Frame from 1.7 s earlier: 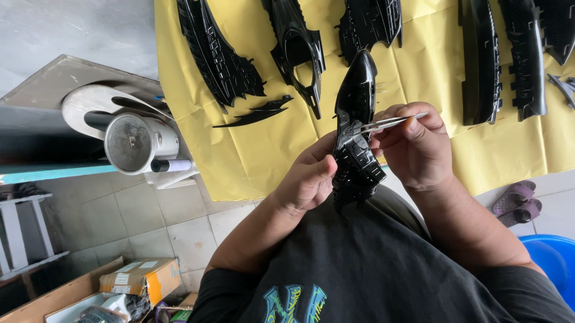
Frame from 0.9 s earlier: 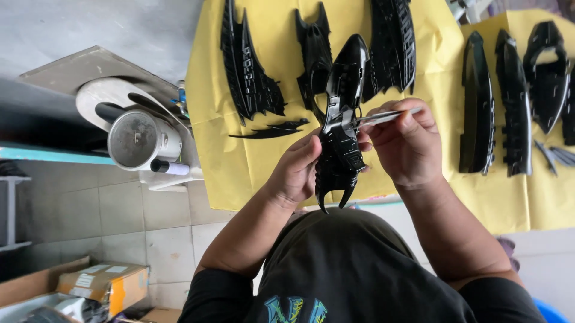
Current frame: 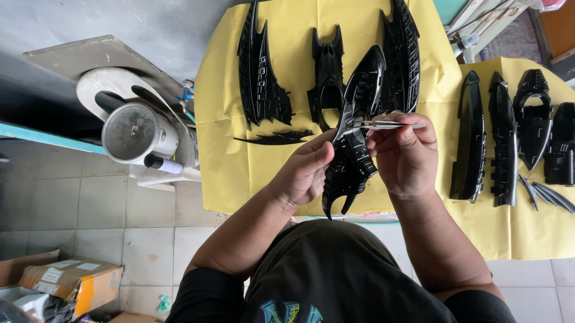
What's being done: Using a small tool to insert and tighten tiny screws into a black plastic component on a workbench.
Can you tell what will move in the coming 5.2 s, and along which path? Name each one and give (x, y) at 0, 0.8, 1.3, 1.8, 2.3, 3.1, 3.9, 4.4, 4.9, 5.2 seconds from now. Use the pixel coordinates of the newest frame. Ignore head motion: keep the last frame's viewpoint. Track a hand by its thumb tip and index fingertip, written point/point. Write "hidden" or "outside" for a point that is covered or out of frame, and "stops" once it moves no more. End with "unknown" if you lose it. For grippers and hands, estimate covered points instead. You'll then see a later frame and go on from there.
glossy black model body shell: (352, 133) (353, 135) (349, 135) (366, 147) (366, 149) (365, 150) (364, 149) (361, 143) (355, 132) (361, 130)
metal tweezers: (388, 125) (387, 127) (420, 146) hidden hidden hidden hidden hidden hidden hidden
left hand: (337, 143)/(356, 122) (340, 147)/(359, 127) (332, 151)/(356, 128) (351, 161)/(362, 137) (362, 165)/(369, 138) (360, 163)/(371, 139) (356, 158)/(365, 137) (357, 158)/(360, 129) (350, 159)/(355, 119) (353, 161)/(357, 115)
right hand: (406, 130)/(402, 122) (405, 131)/(399, 127) (471, 137)/(468, 134) (379, 137)/(387, 146) (386, 140)/(385, 148) (380, 141)/(379, 145) (377, 148)/(381, 158) (381, 146)/(383, 147) (382, 151)/(385, 140) (370, 141)/(370, 127)

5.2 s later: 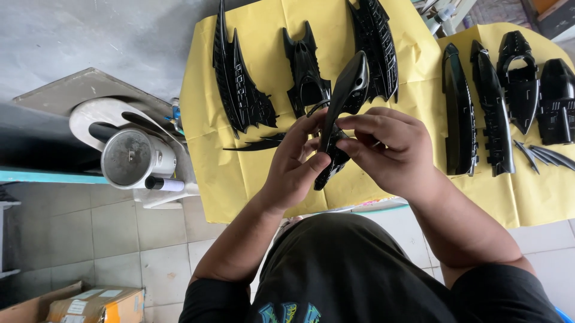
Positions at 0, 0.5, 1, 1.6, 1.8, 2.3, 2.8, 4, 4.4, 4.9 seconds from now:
glossy black model body shell: (332, 126) (331, 129) (328, 128) (326, 129) (323, 128) (310, 122) (271, 120) (310, 147) (310, 137) (285, 128)
metal tweezers: hidden hidden (364, 150) (370, 162) (372, 168) (386, 177) hidden hidden hidden hidden
paint-covered masking tape strip: hidden hidden (334, 137) (336, 148) (339, 152) (349, 160) (349, 140) (361, 161) stops
left hand: (329, 157)/(328, 111) (332, 157)/(326, 115) (323, 151)/(324, 114) (316, 150)/(323, 117) (312, 148)/(321, 116) (297, 138)/(308, 112) (258, 135)/(280, 115) (299, 176)/(308, 141) (308, 162)/(297, 129) (285, 148)/(277, 118)
right hand: (343, 135)/(340, 122) (341, 133)/(342, 132) (345, 139)/(345, 143) (349, 150)/(349, 155) (352, 154)/(351, 159) (366, 160)/(366, 167) (355, 149)/(355, 146) (394, 145)/(390, 147) (404, 145)/(397, 150) (394, 138)/(386, 148)

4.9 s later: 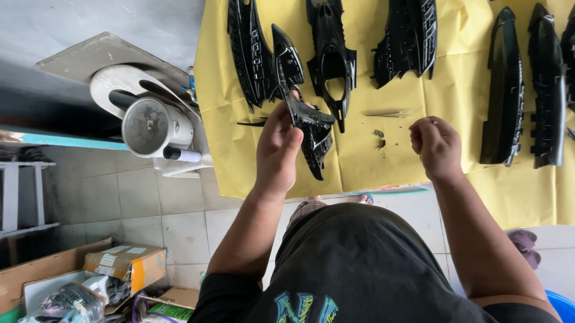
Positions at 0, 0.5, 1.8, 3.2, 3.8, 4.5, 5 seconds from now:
glossy black model body shell: (299, 108) (305, 109) (317, 124) (322, 128) stops
metal tweezers: hidden (413, 119) (393, 117) (374, 121) stops
left hand: (298, 130)/(291, 95) (282, 130)/(322, 105) (291, 138)/(343, 125) (298, 150)/(335, 128) stops
right hand: (422, 122)/(411, 133) (447, 110)/(431, 110) (418, 115)/(406, 107) (395, 121)/(383, 117) stops

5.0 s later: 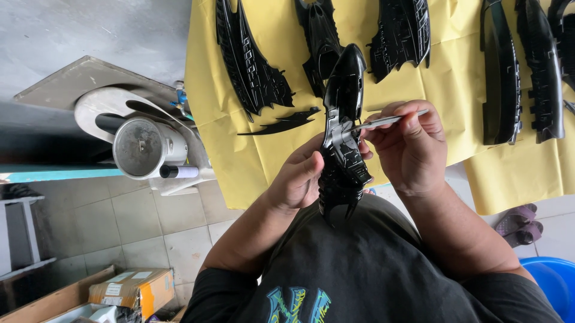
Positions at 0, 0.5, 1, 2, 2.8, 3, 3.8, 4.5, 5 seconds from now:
glossy black model body shell: (341, 133) (340, 131) (340, 131) (343, 132) (345, 129) (344, 124) (361, 127) stops
metal tweezers: (389, 120) (388, 116) (389, 117) (391, 118) (393, 118) (413, 112) hidden hidden hidden
left hand: (319, 156)/(351, 131) (319, 153)/(354, 128) (320, 153)/(356, 129) (321, 152)/(353, 130) (323, 153)/(352, 128) (325, 150)/(353, 121) (353, 161)/(361, 116) (343, 159)/(360, 122) (340, 160)/(369, 129)
right hand: (413, 115)/(399, 113) (414, 114)/(400, 110) (414, 114)/(400, 110) (415, 113)/(401, 111) (416, 114)/(402, 113) (447, 106)/(433, 107) (364, 130)/(369, 123) (398, 119)/(397, 114) (400, 142)/(395, 140)

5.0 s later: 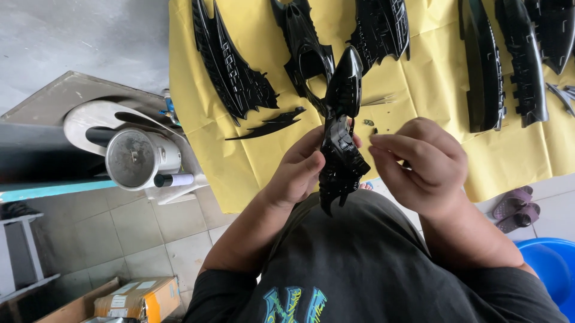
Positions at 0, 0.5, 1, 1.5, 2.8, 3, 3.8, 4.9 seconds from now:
glossy black model body shell: (339, 130) (350, 129) (349, 129) (338, 130) (322, 123) (323, 123) (338, 145) (341, 147)
metal tweezers: hidden hidden hidden hidden (440, 115) (442, 122) (394, 142) (394, 138)
left hand: (320, 160)/(348, 127) (345, 161)/(347, 116) (348, 160)/(346, 112) (320, 154)/(347, 124) (301, 146)/(343, 118) (299, 150)/(337, 122) (309, 170)/(343, 130) (312, 168)/(347, 130)
right hand: (379, 138)/(372, 137) (356, 129)/(357, 128) (362, 131)/(358, 139) (405, 137)/(407, 149) (451, 118)/(445, 110) (456, 118)/(447, 115) (396, 146)/(386, 139) (395, 143)/(386, 138)

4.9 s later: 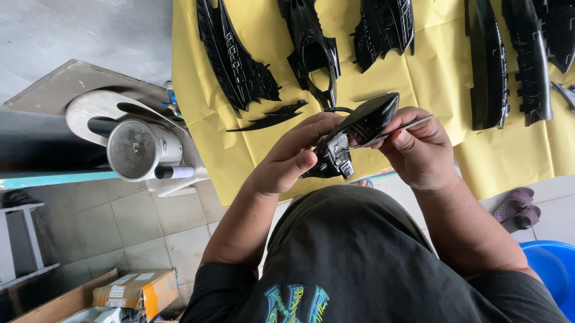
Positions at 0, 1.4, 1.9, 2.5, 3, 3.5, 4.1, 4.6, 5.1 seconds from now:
glossy black model body shell: (341, 136) (301, 116) (305, 126) (330, 136) (343, 144) (339, 143) (341, 142) stops
metal tweezers: (395, 132) (382, 116) (389, 124) (406, 134) (405, 128) (405, 127) (407, 128) stops
left hand: (311, 156)/(348, 120) (283, 138)/(313, 114) (288, 141)/(317, 121) (303, 159)/(338, 134) (313, 162)/(345, 128) (309, 159)/(342, 125) (312, 157)/(346, 125) (317, 158)/(351, 125) (318, 154)/(350, 124)
right hand: (396, 136)/(387, 132) (385, 115)/(386, 111) (393, 118)/(384, 123) (421, 131)/(402, 129) (403, 134)/(395, 126) stops

